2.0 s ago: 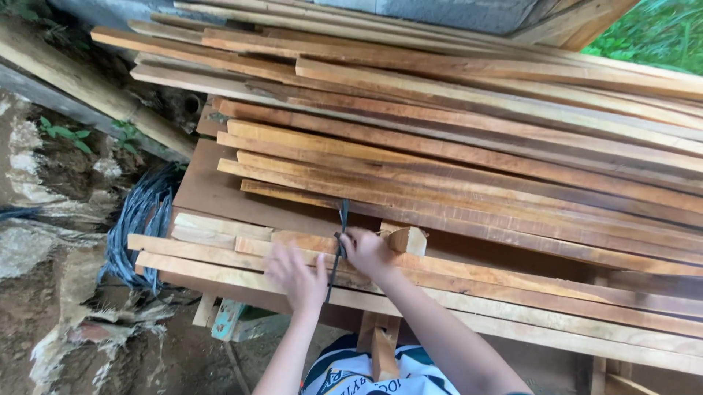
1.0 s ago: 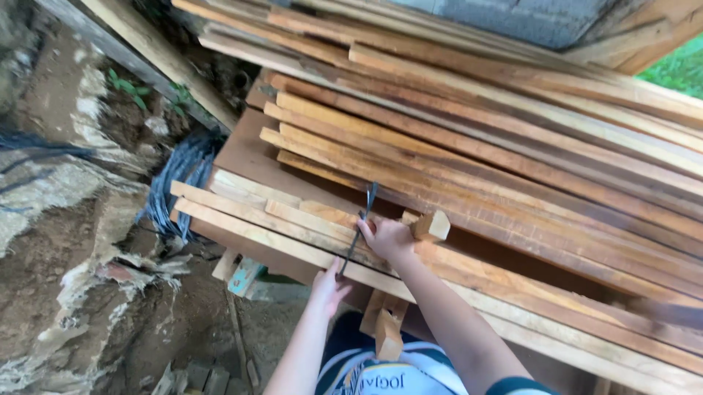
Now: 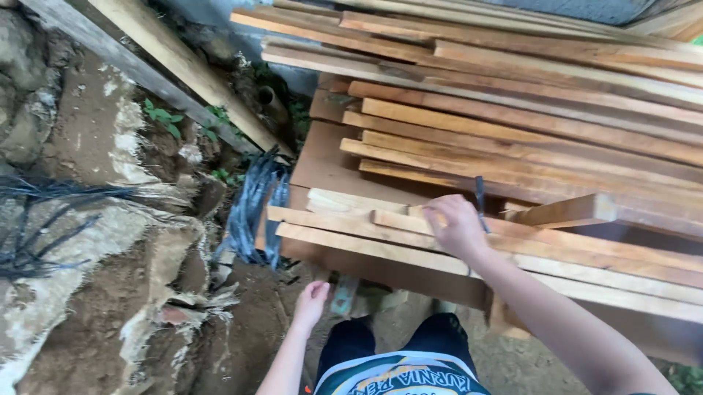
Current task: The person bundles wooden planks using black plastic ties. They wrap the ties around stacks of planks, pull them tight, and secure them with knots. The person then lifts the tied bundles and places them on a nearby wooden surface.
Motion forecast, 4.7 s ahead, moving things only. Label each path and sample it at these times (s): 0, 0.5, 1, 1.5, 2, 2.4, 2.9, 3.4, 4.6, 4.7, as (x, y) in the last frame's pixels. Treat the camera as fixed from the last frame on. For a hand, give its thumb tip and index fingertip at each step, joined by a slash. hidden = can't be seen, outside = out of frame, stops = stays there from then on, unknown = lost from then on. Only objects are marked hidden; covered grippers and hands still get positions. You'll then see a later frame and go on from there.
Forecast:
black plastic tie strip: hidden (273, 222) (277, 227) (383, 222) (495, 232) (540, 265) (699, 302) outside outside outside
left hand: (325, 287)/(324, 286) (282, 254)/(279, 243) (277, 243)/(282, 232) (267, 236)/(265, 228) (433, 249)/(436, 237) (512, 269)/(505, 262) (635, 301)/(610, 255) (671, 349)/(678, 288) (700, 319)/(694, 309) (697, 327)/(690, 311)
right hand: (427, 214)/(426, 210) (281, 247)/(270, 237) (263, 248)/(263, 242) (376, 194)/(371, 177) (498, 237)/(486, 236) (540, 272)/(525, 265) (699, 308)/(688, 304) outside outside outside

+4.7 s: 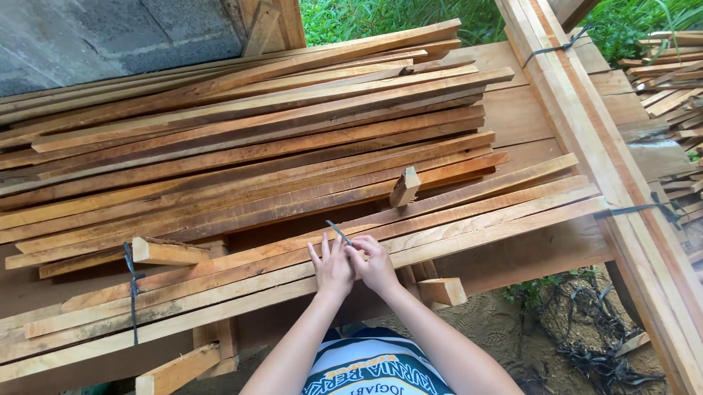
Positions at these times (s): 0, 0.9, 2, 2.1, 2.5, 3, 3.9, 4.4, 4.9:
black plastic tie strip: (345, 239) (374, 327) (367, 306) (365, 305) (363, 310) (359, 306) (364, 301) (360, 295) (360, 295)
left hand: (350, 256)/(350, 244) (346, 201)/(338, 219) (349, 229)/(350, 232) (349, 229)/(350, 231) (354, 213)/(340, 229) (376, 213)/(366, 224) (371, 213)/(373, 226) (377, 211)/(376, 225) (371, 220)/(370, 230)
right hand: (346, 250)/(345, 246) (370, 280)/(366, 283) (372, 283)/(369, 280) (372, 282)/(368, 280) (373, 283)/(364, 284) (370, 279)/(367, 273) (397, 276)/(384, 272) (396, 268)/(378, 260) (401, 265)/(382, 259)

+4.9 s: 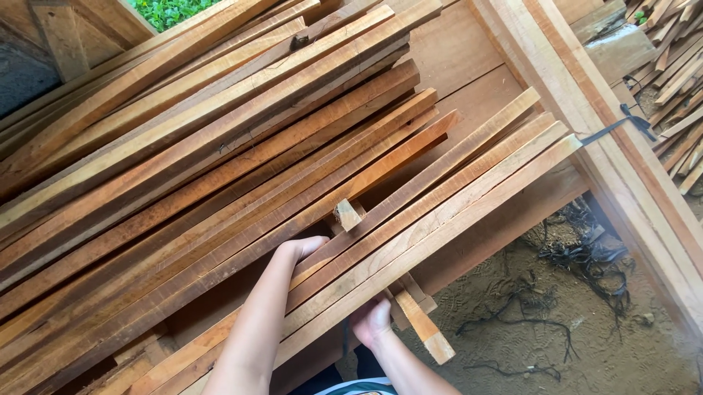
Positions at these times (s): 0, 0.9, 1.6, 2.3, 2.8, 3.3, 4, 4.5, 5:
black plastic tie strip: (345, 336) (366, 332) (348, 329) (343, 334) (318, 269) (330, 287) (324, 275) (328, 261) (320, 254)
left hand: (329, 243)/(333, 248) (293, 246)/(292, 248) (306, 240)/(305, 245) (309, 265)/(309, 260) (322, 299)/(326, 292) (327, 290)/(330, 250) (315, 257)/(319, 248) (307, 263)/(315, 258) (328, 276)/(332, 273)
right hand: (378, 289)/(356, 284) (370, 334)/(354, 323) (357, 336)/(352, 321) (365, 333)/(349, 313) (336, 275)/(328, 270) (330, 273)/(320, 271) (335, 280)/(326, 266) (345, 290)/(337, 281) (324, 257)/(317, 255)

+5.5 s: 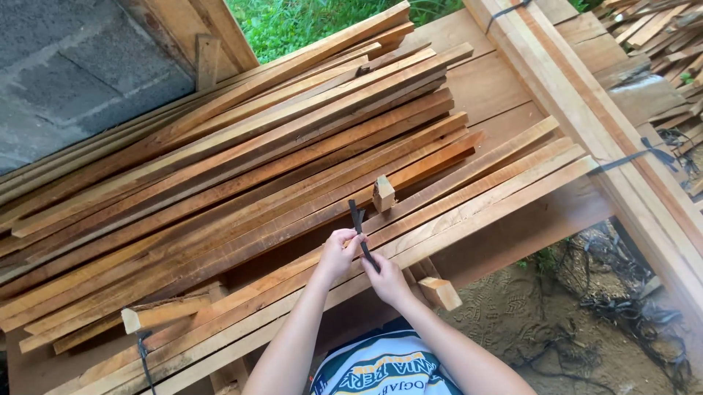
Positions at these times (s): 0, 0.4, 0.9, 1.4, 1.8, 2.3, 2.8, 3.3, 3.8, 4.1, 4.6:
black plastic tie strip: (362, 241) (377, 242) (362, 217) (340, 218) (347, 215) (344, 217) (341, 221) stops
left hand: (363, 238)/(366, 240) (350, 221)/(356, 219) (352, 230)/(353, 233) (349, 228)/(349, 235) (350, 219)/(354, 229) (346, 220)/(349, 223) (346, 227)/(348, 233) (347, 229)/(348, 233) (352, 233)/(352, 230) (347, 228)/(349, 231) (345, 227)/(346, 230)
right hand: (360, 262)/(358, 264) (381, 278)/(373, 286) (368, 237)/(360, 240) (348, 230)/(346, 240) (348, 223)/(346, 240) (352, 222)/(346, 230) (350, 236)/(344, 220) (344, 238)/(341, 229) (349, 221)/(348, 225) (348, 233)/(342, 218) (354, 235)/(347, 233)

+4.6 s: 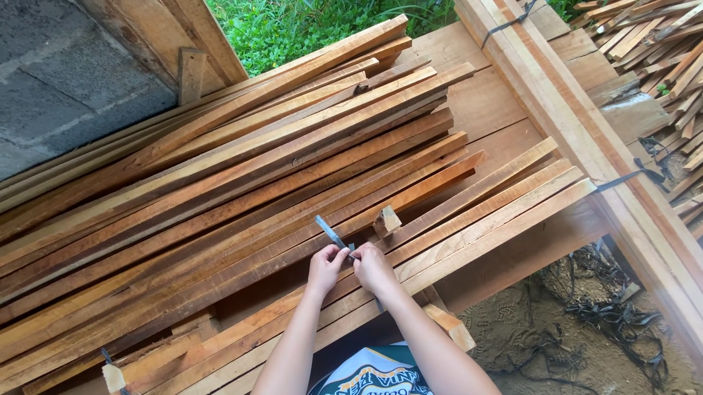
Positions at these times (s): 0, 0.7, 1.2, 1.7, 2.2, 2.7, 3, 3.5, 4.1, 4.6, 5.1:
left hand: (348, 252)/(348, 255) (347, 250)/(351, 254) (344, 246)/(348, 250) (344, 240)/(350, 244) (354, 255)/(357, 255) (350, 242)/(356, 252) (341, 237)/(349, 246) (343, 235)/(351, 244) (354, 265)/(352, 262) (358, 268)/(354, 259) (356, 256)/(358, 259)
right hand: (358, 261)/(351, 259) (350, 259)/(345, 252) (353, 259)/(350, 256) (353, 263)/(354, 269) (354, 273)/(356, 277) (353, 272)/(356, 275) (353, 255)/(353, 263) (356, 278)/(360, 282) stops

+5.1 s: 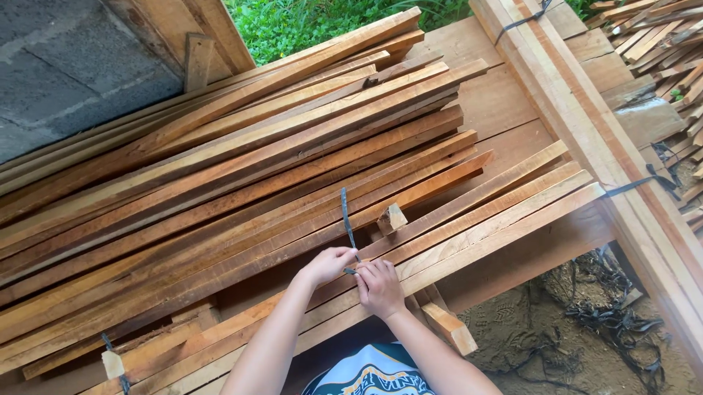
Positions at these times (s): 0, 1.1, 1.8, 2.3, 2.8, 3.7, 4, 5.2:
black plastic tie strip: (354, 248) (350, 246) (352, 251) (352, 249) (351, 248) (348, 245) (349, 249) (337, 237)
left hand: (356, 251)/(358, 254) (347, 235)/(355, 243) (359, 261)/(355, 257) (355, 253)/(357, 255) (350, 234)/(356, 239) (345, 232)/(353, 240) (345, 230)/(354, 239) (335, 234)/(336, 234)
right hand: (354, 273)/(356, 276) (350, 269)/(353, 277) (353, 278)/(357, 284) (352, 277)/(356, 282) (350, 276)/(353, 280) (355, 267)/(357, 276) (352, 275)/(355, 281) (340, 240)/(344, 248)

